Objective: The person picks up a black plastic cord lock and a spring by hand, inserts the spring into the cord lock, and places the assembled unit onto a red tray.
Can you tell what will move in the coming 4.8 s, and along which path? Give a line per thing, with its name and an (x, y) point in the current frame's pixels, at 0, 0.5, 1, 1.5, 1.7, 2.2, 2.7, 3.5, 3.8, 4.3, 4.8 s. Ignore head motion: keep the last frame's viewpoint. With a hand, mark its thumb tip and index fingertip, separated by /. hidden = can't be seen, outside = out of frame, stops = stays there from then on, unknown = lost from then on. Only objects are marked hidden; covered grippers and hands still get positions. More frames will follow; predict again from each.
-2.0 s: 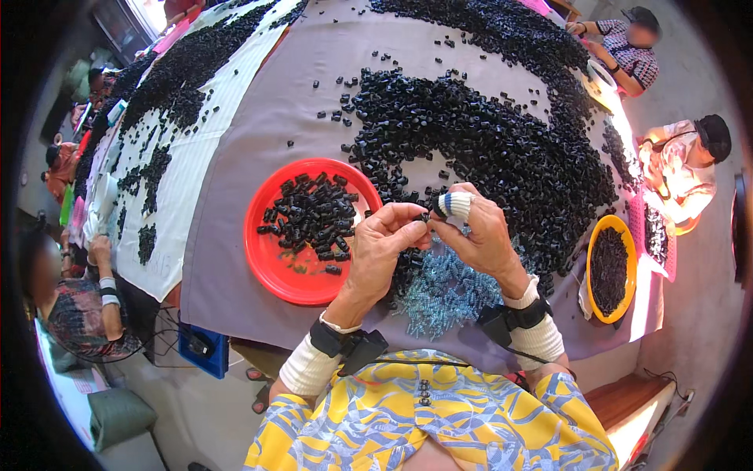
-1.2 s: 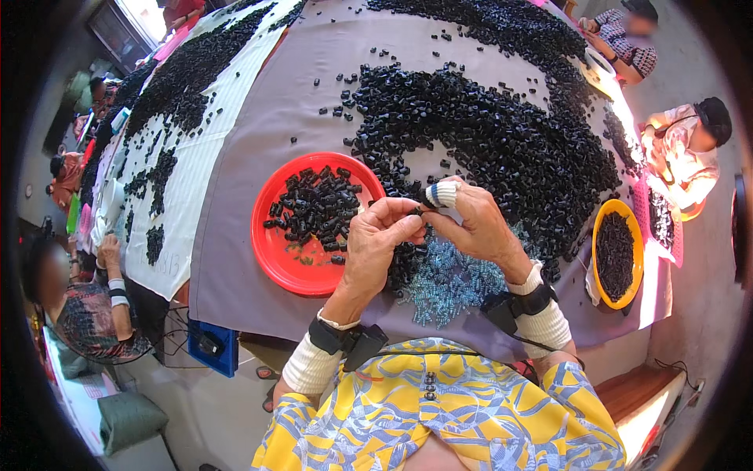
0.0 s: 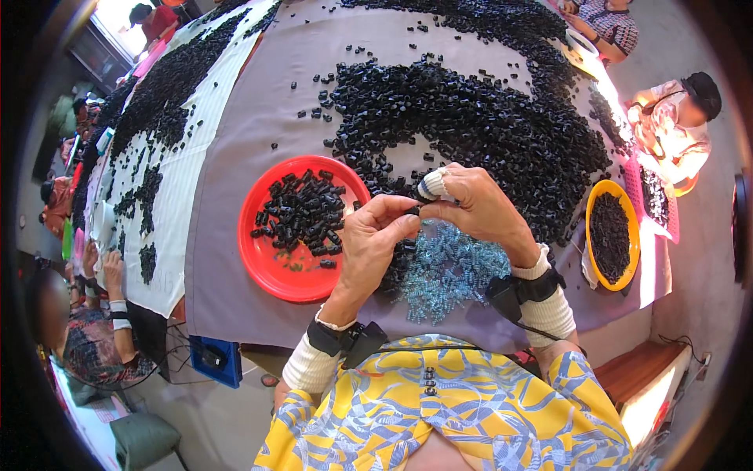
black plastic cord lock: (413, 212) (405, 195) (394, 195) (391, 197) (396, 195) (399, 195) (396, 194) (397, 196) (397, 197) (409, 193) (412, 181)
small black cord lock plunger: hidden hidden hidden hidden hidden hidden hidden hidden hidden (429, 201) (421, 187)
left hand: (414, 217)/(413, 203) (405, 202)/(405, 190) (389, 201)/(388, 191) (389, 201)/(388, 191) (390, 200)/(391, 190) (396, 200)/(396, 189) (393, 199)/(394, 188) (395, 201)/(394, 189) (396, 202)/(394, 190) (409, 196)/(407, 186) (408, 186)/(409, 176)
right hand: (425, 213)/(434, 203) (449, 159)/(454, 159) (427, 163)/(427, 158) (431, 168)/(432, 168) (427, 157)/(429, 156) (430, 176)/(437, 172) (425, 170)/(431, 170) (451, 190)/(456, 186) (454, 199)/(454, 196) (439, 204)/(448, 192) (423, 196)/(435, 187)

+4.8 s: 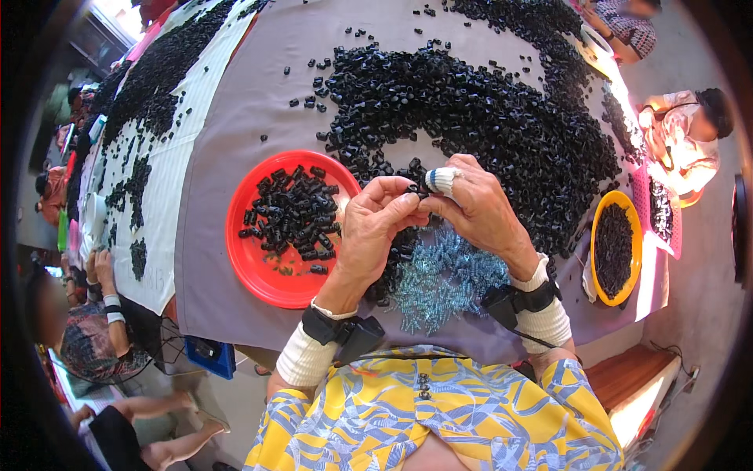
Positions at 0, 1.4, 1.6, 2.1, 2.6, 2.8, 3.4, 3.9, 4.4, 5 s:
small black cord lock plunger: (422, 197) (415, 175) (415, 173) (415, 177) (415, 186) (414, 186) hidden hidden hidden hidden
left hand: (408, 195)/(410, 183) (409, 188)/(409, 169) (409, 188)/(409, 167) (405, 191)/(408, 171) (403, 200)/(406, 179) (403, 200)/(406, 179) (403, 198)/(403, 178) (405, 188)/(412, 181) (400, 188)/(420, 195) (407, 190)/(426, 199)
right hand: (425, 207)/(438, 198) (421, 182)/(427, 174) (422, 180)/(429, 171) (431, 189)/(429, 177) (434, 206)/(432, 191) (433, 205)/(432, 193) (424, 193)/(430, 193) (410, 202)/(428, 187) (411, 210)/(435, 196) (411, 212)/(439, 197)

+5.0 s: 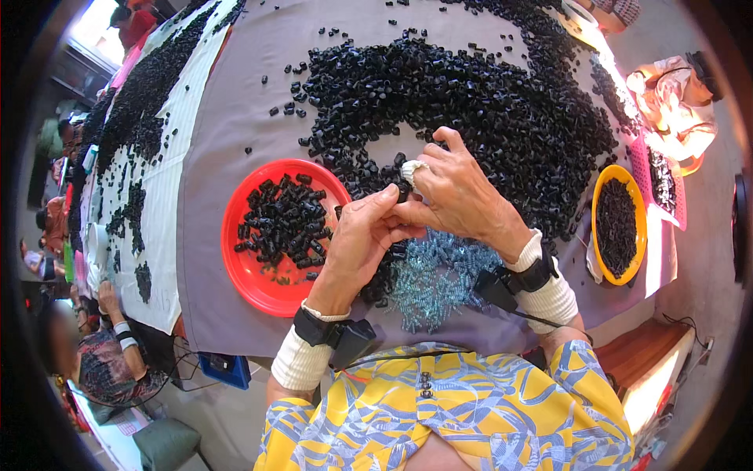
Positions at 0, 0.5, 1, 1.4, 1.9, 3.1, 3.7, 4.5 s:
left hand: (389, 190)/(410, 197) (391, 195)/(413, 200) (394, 192)/(415, 197) (378, 194)/(400, 197) (269, 223)/(294, 220) (352, 195)/(369, 200) (354, 195)/(370, 200) (362, 195)/(376, 201)
right hand: (396, 212)/(424, 193) (398, 215)/(420, 197) (401, 213)/(424, 199) (416, 236)/(433, 193) outside outside (508, 399)/(492, 379) (471, 404)/(464, 382)

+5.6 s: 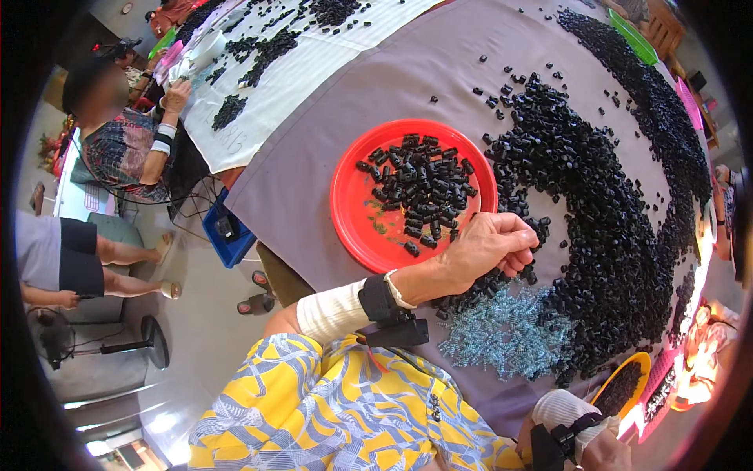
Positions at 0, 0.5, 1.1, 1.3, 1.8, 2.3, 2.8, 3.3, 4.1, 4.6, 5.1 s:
left hand: (532, 233)/(531, 246) (537, 233)/(537, 246) (542, 230)/(540, 243) (543, 228)/(543, 240) (525, 194)/(534, 206) (524, 213)/(530, 223) (513, 217)/(519, 227) (523, 229)/(527, 235) (524, 241)/(533, 238) (522, 246)/(532, 236) (523, 239)/(533, 231)
right hand: (549, 455)/(560, 449) (557, 464)/outside outside outside (598, 335)/(609, 325) (563, 257)/(571, 259) (541, 220)/(546, 219) (548, 241)/(557, 242) (578, 256)/(585, 255) (577, 253)/(583, 255) (547, 270)/(554, 270)

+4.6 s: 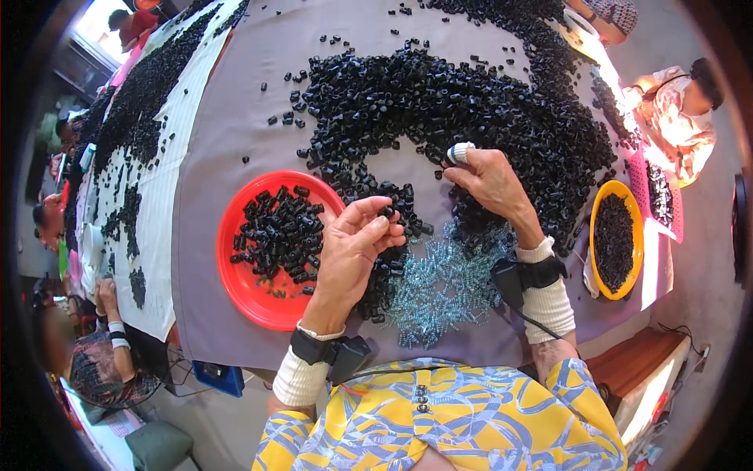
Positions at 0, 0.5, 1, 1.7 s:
right hand: (448, 173)/(458, 168) (437, 208)/(444, 202) (430, 214)/(434, 208) (434, 219)/(441, 211)

